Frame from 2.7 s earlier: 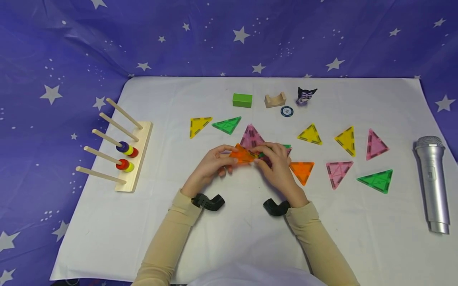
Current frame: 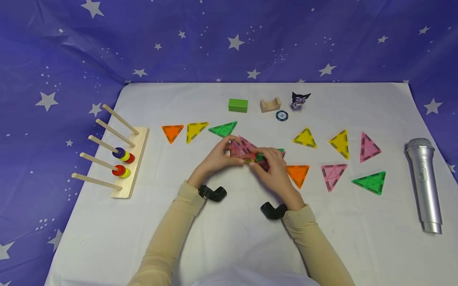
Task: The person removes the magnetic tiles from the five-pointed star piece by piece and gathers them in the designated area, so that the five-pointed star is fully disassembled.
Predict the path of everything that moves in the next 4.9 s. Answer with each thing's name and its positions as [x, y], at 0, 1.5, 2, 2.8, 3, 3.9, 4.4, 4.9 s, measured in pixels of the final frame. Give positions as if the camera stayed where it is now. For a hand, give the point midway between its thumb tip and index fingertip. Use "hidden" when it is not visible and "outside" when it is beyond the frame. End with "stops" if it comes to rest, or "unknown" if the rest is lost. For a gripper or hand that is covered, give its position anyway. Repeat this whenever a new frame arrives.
pink triangular magnetic tile: [240, 149] [218, 152] stops
pink triangular magnetic tile: [249, 147] [247, 150] [247, 152] [248, 147] [248, 147] [241, 141] [194, 151] [193, 160]
left hand: [241, 152] [247, 149] [252, 151] [251, 151] [250, 150] [238, 143] [192, 153] [190, 163]

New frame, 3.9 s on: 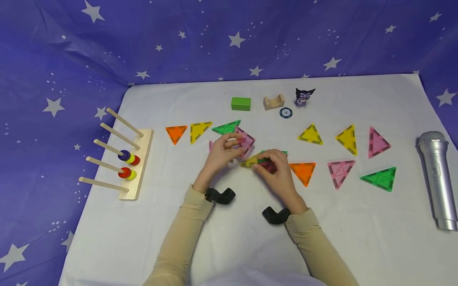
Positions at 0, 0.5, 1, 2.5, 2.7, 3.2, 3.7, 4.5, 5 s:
pink triangular magnetic tile: [244, 141] [197, 151] [196, 161] stops
yellow triangular magnetic tile: [251, 161] [251, 161] [251, 161] [250, 154] [238, 150] [173, 158] [169, 162] stops
left hand: [241, 142] [195, 154] [194, 163] [245, 151] [231, 148] [166, 155] [158, 161] [259, 164] [257, 163]

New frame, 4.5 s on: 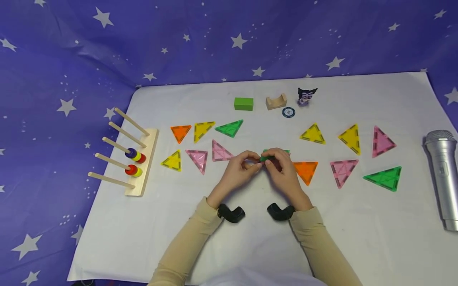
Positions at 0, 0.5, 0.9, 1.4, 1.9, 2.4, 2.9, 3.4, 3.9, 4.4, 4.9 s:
purple triangular magnetic tile: [269, 161] [267, 164] [266, 162] [262, 160] [259, 159] [258, 160] [258, 163] [242, 149] [260, 129] stops
green triangular magnetic tile: [273, 154] [273, 154] [273, 154] [273, 154] [273, 154] [273, 154] [273, 154] [273, 154] [273, 154] [273, 154] [249, 156]
left hand: [260, 163] [258, 161] [259, 161] [258, 161] [257, 160] [256, 163] [252, 162] [235, 147] [254, 126] [255, 141] [257, 160]

